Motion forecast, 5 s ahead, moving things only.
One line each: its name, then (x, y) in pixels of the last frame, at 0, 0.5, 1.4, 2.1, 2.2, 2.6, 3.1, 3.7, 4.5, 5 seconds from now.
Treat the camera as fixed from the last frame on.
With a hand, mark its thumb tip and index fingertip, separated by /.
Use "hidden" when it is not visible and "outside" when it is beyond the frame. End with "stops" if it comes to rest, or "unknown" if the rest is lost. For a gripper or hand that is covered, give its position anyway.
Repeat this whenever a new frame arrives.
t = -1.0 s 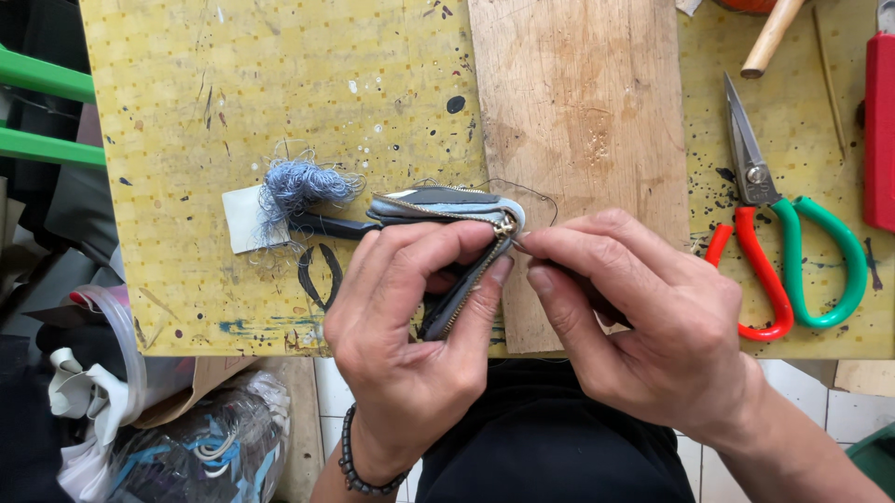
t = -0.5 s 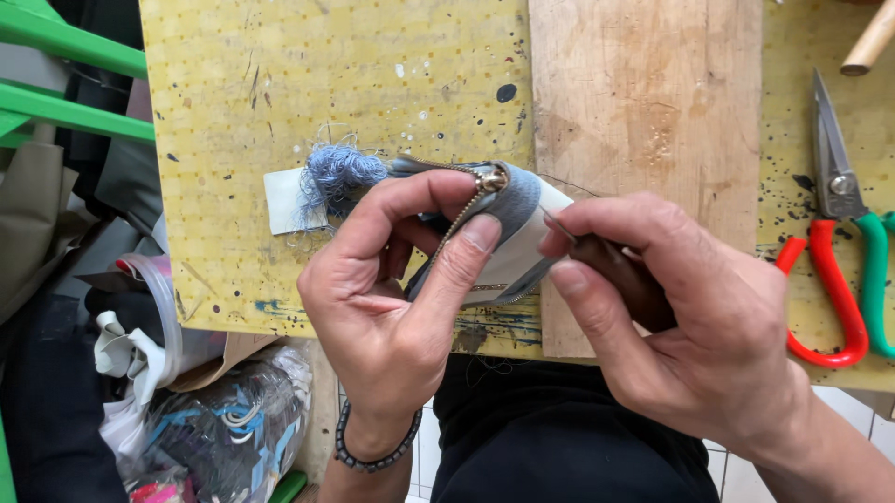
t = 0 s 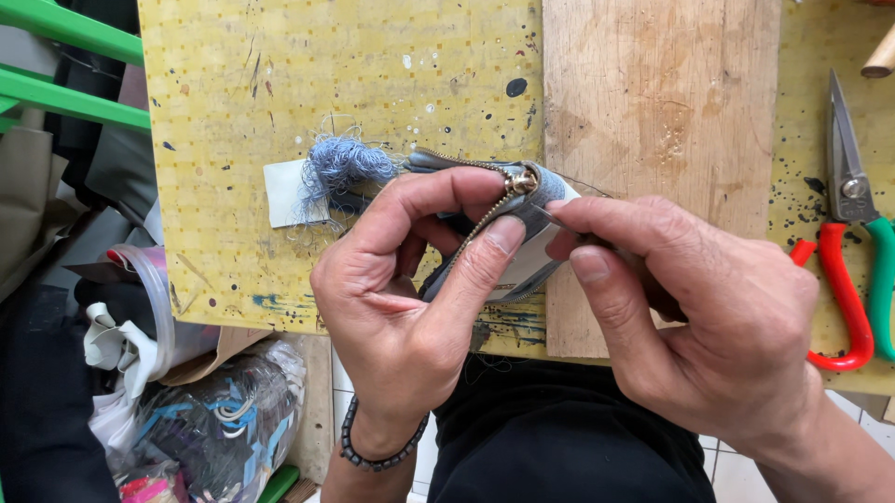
blue and black zippered pouch: (510, 221) (528, 222) (552, 229) (613, 266) (624, 270) (589, 248) (550, 248) (561, 247) (584, 249) (608, 269)
awl with dark wooden handle: (632, 271) (670, 295) (698, 303) (816, 376) (826, 379) (753, 345) (690, 321) (720, 344) (747, 364) (831, 362)
left hand: (511, 222)/(492, 192) (541, 234)/(527, 201) (568, 237)/(556, 210) (697, 379)/(716, 344) (718, 391)/(734, 350) (658, 321)/(651, 290) (561, 273)/(555, 244) (589, 285)/(582, 251) (632, 326)/(656, 258) (660, 369)/(683, 302)
right hand: (586, 248)/(562, 213) (606, 250)/(590, 225) (636, 265)/(607, 228) (753, 343)/(743, 306) (768, 345)/(759, 310) (709, 326)/(675, 285) (633, 299)/(607, 256) (653, 301)/(625, 264) (688, 304)/(673, 268) (744, 325)/(721, 298)

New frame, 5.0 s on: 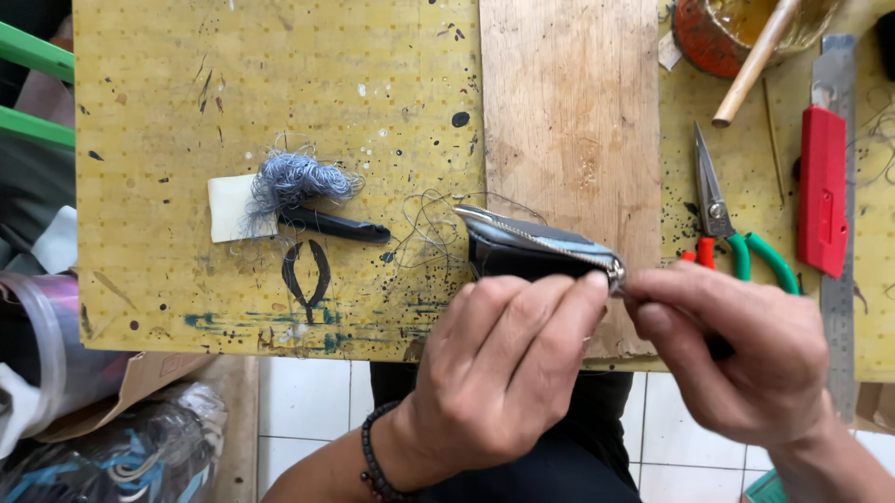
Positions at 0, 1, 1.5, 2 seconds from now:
blue and black zippered pouch: (537, 257) (541, 277) (548, 257) (579, 219)
awl with dark wooden handle: (703, 335) (712, 346) (690, 324) (716, 280)
left hand: (578, 333)/(594, 282) (611, 373)/(629, 324) (594, 308)/(591, 280) (617, 284)/(594, 225)
right hand: (642, 311)/(625, 291) (662, 328)/(653, 320) (642, 303)/(633, 290) (661, 259)/(659, 225)

